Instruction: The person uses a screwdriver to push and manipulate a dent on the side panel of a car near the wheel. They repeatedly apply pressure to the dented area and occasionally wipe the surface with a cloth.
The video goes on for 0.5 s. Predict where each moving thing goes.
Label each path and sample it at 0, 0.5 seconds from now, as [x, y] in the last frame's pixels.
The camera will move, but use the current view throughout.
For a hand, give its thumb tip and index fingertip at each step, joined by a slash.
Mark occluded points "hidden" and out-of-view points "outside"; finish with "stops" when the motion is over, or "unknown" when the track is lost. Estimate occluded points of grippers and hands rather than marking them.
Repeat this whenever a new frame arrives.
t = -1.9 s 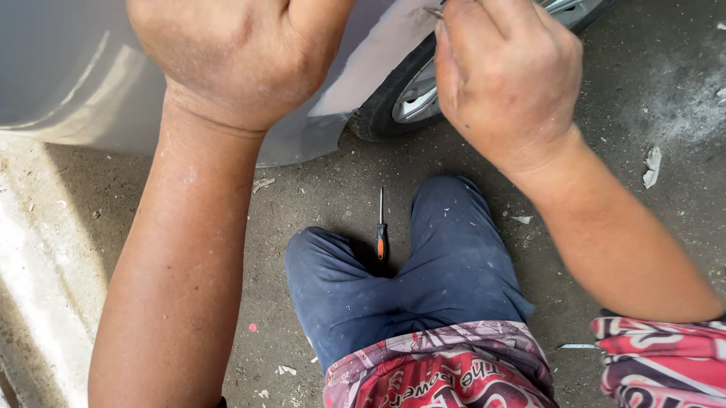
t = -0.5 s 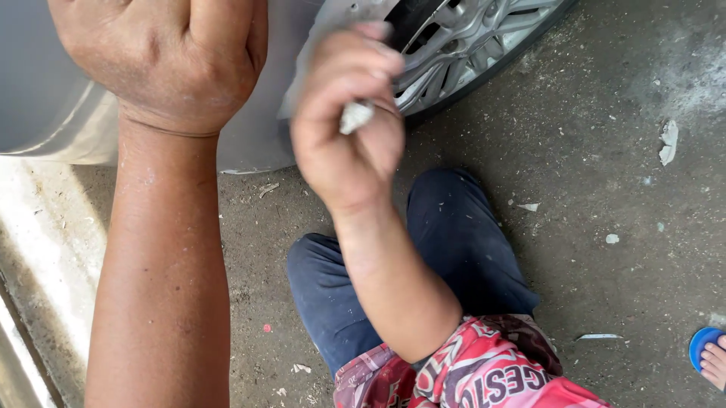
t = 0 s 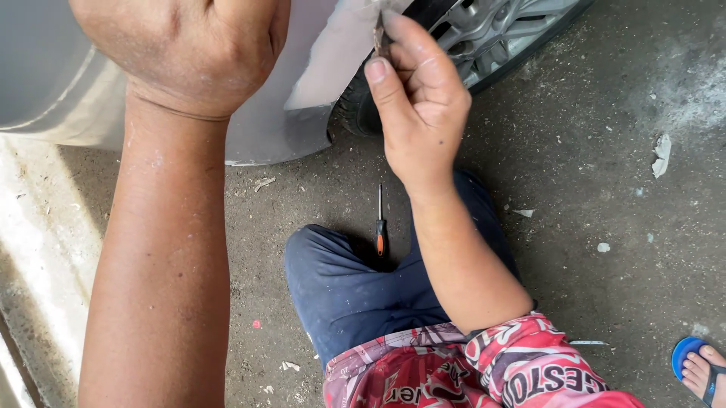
right hand: [375, 62]/[389, 18] [367, 58]/[375, 26]

